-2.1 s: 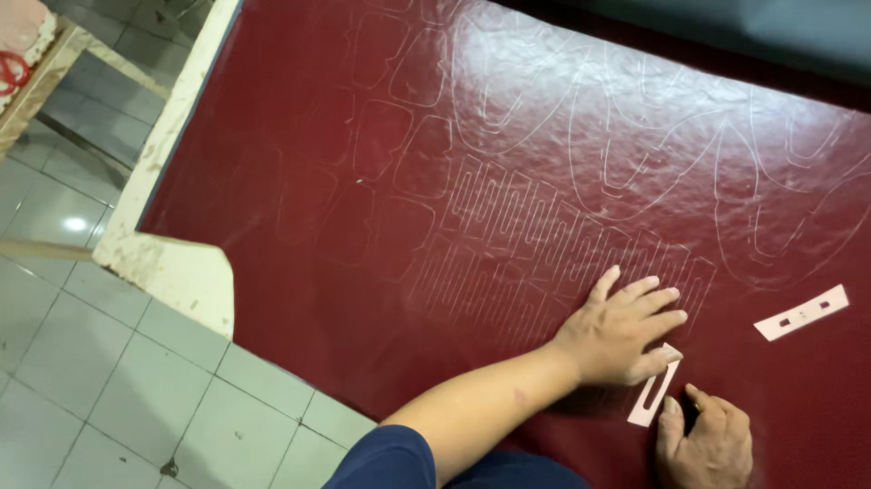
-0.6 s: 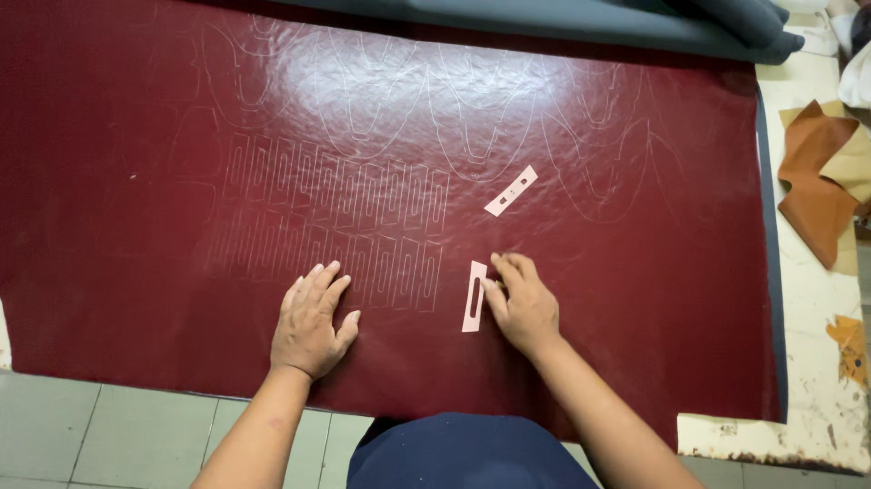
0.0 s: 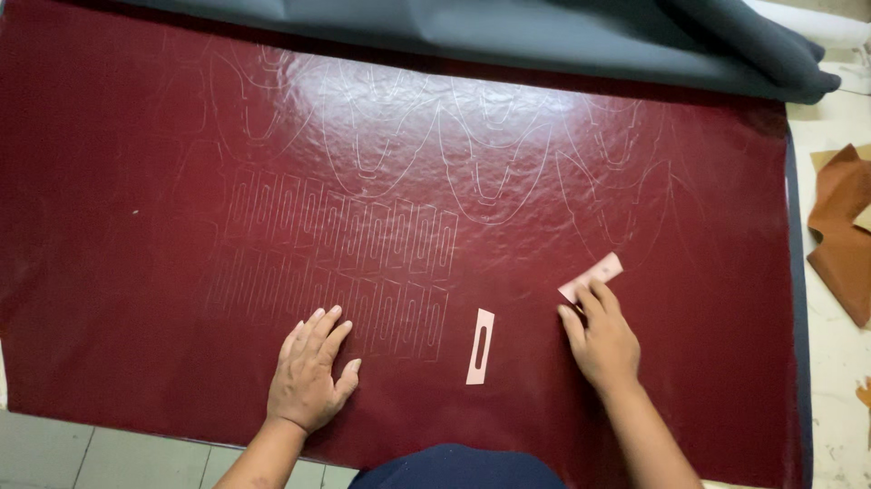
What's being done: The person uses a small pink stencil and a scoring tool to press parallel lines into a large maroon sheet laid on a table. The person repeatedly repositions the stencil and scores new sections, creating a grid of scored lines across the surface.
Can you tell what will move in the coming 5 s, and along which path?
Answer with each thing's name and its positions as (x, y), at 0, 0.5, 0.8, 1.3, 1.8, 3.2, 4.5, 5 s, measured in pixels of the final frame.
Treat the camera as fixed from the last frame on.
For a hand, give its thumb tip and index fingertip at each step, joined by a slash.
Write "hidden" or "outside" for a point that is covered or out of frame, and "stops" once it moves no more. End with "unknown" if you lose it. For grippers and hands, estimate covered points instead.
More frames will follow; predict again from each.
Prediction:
pink stencil with long slot: (480, 346) (475, 315) (467, 262) (465, 258) (468, 255) (256, 347) (71, 318) (76, 314)
thin scoring tool: hidden (485, 339) (477, 294) hidden hidden hidden hidden hidden
left hand: (355, 362)/(346, 322) (358, 360)/(348, 321) (355, 362)/(347, 322) (352, 358)/(342, 314) (354, 353)/(344, 311) (17, 347)/(7, 308) outside/(15, 303) (2, 349)/(17, 296)
right hand: (561, 307)/(579, 285) (472, 353)/(476, 315) (466, 295)/(468, 263) (460, 285)/(463, 260) (457, 282)/(464, 258) (203, 391)/(215, 367) (3, 364)/(0, 333) outside/(0, 328)

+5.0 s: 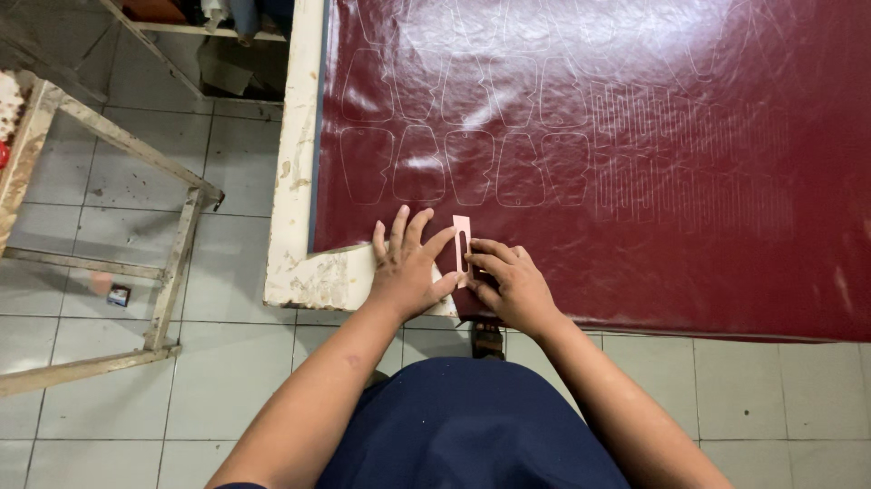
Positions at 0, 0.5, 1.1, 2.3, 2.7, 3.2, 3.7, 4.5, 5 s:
left hand: (459, 279)/(452, 232) (446, 267)/(441, 232) (443, 274)/(438, 238) (442, 278)/(444, 238) (447, 279)/(448, 240) (448, 276)/(447, 241) (451, 279)/(449, 240) stops
right hand: (471, 285)/(468, 257) (468, 272)/(482, 246) (478, 265)/(489, 250) (462, 281)/(463, 254) (462, 285)/(463, 256) stops

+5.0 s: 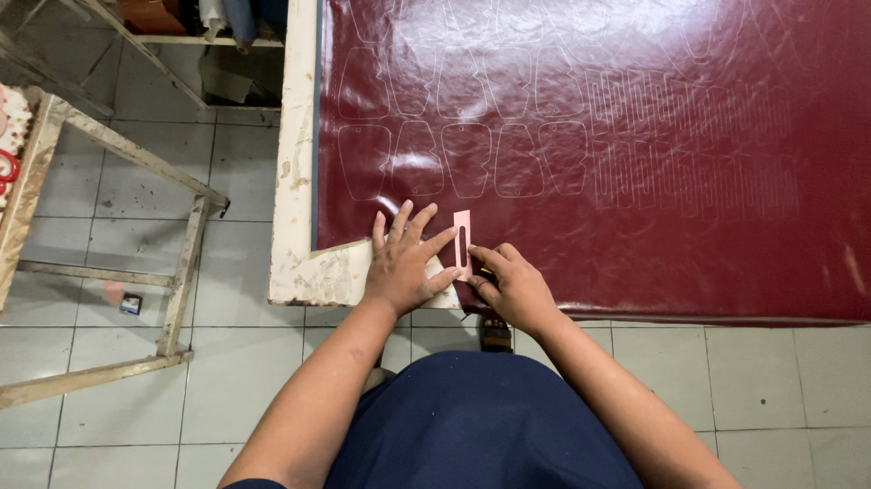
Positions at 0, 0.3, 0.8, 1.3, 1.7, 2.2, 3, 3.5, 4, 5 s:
thin scoring tool: hidden (486, 271) (476, 252) (465, 232) (456, 216) (454, 205) (473, 204) (476, 279) (472, 281) (460, 234)
left hand: (463, 274)/(456, 234) (463, 272)/(456, 231) (460, 271)/(457, 231) (465, 275)/(468, 246) (468, 275)/(456, 232) (453, 279)/(465, 246) (456, 269)/(456, 245) (456, 273)/(454, 254) (451, 267)/(454, 257) (464, 279)/(455, 216)
right hand: (469, 280)/(472, 248) (472, 279)/(472, 247) (469, 279)/(472, 247) (490, 207)/(491, 204) (449, 222)/(461, 222) (451, 206)/(456, 202) (472, 202)/(479, 199) (480, 281)/(482, 274) (473, 285)/(475, 278) (461, 240)/(463, 231)

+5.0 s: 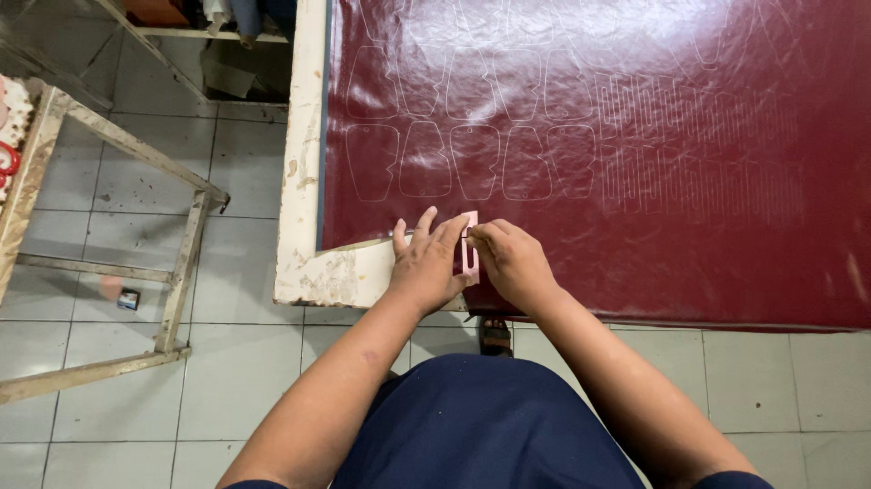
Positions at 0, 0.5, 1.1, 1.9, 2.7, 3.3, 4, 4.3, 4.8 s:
pink stencil with long slot: (470, 249) (471, 248) (470, 247) (488, 250) (495, 248) stops
thin scoring tool: (471, 236) (479, 233) (474, 232) hidden hidden hidden hidden hidden (520, 220)
left hand: (473, 281)/(465, 218) (474, 281)/(466, 217) (472, 281)/(465, 217) (491, 285)/(482, 222) (494, 279)/(485, 219) (489, 278)/(489, 243) (481, 269)/(488, 242) (489, 281)/(491, 246) (491, 281)/(494, 249)
right hand: (473, 242)/(475, 233) (481, 236)/(484, 229) (475, 241)/(478, 237) (514, 271)/(510, 248) (505, 284)/(503, 251) (506, 283)/(504, 251) (506, 283)/(503, 252) (506, 283)/(503, 251) (529, 232)/(525, 223)

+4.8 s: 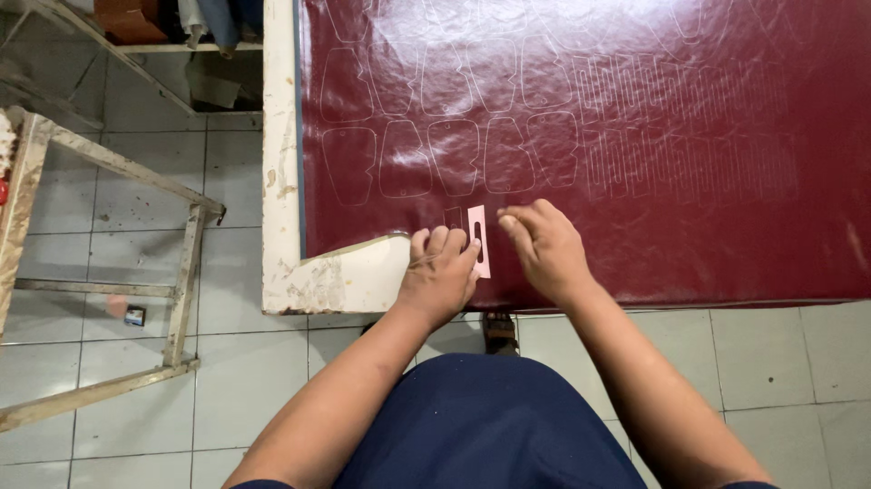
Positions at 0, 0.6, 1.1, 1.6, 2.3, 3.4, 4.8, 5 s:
thin scoring tool: (501, 213) (472, 215) (488, 201) (493, 254) (485, 276) (484, 236) (512, 236) hidden
left hand: (477, 276)/(478, 244) (473, 273)/(474, 248) (473, 270)/(474, 246) (473, 275)/(475, 247) (464, 278)/(474, 253) (481, 278)/(472, 219) (481, 279)/(469, 222) (491, 277)/(481, 222)
right hand: (509, 224)/(507, 216) (473, 217)/(476, 212) (490, 193)/(495, 187) (495, 255)/(499, 249) (487, 279)/(488, 273) (490, 238)/(492, 232) (519, 231)/(514, 235) (520, 253)/(514, 242)

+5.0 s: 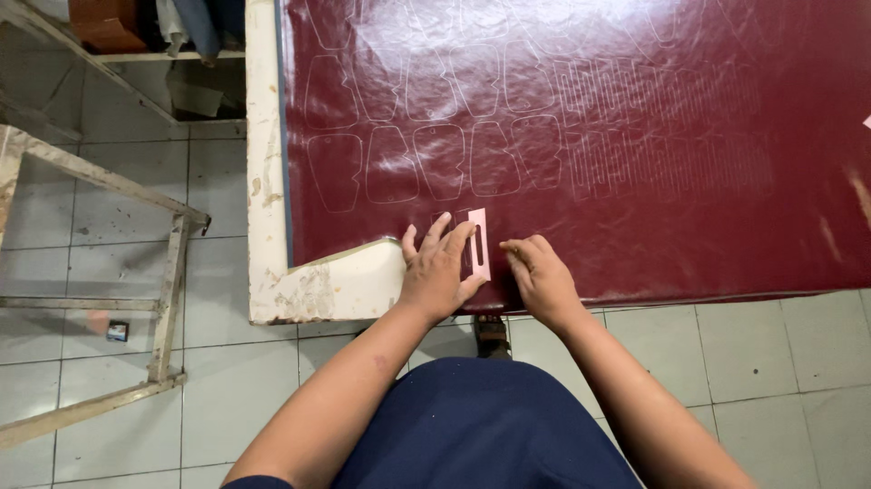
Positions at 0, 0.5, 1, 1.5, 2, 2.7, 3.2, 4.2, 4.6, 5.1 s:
thin scoring tool: hidden hidden hidden hidden hidden (494, 224) (487, 208) (511, 263) (513, 276) (498, 266)
left hand: (482, 280)/(469, 225) (497, 280)/(481, 228) (495, 274)/(482, 227) (491, 275)/(484, 227) (487, 278)/(488, 242) (488, 273)/(491, 248) (490, 271)/(489, 251) (489, 276)/(490, 254) (489, 273)/(489, 257) (494, 277)/(492, 250)
right hand: (510, 255)/(503, 245) (505, 273)/(502, 246) (502, 277)/(501, 244) (504, 277)/(503, 244) (502, 279)/(500, 246) (496, 226)/(500, 219) (487, 209)/(489, 204) (514, 267)/(515, 261) (518, 280)/(519, 275) (502, 269)/(504, 261)

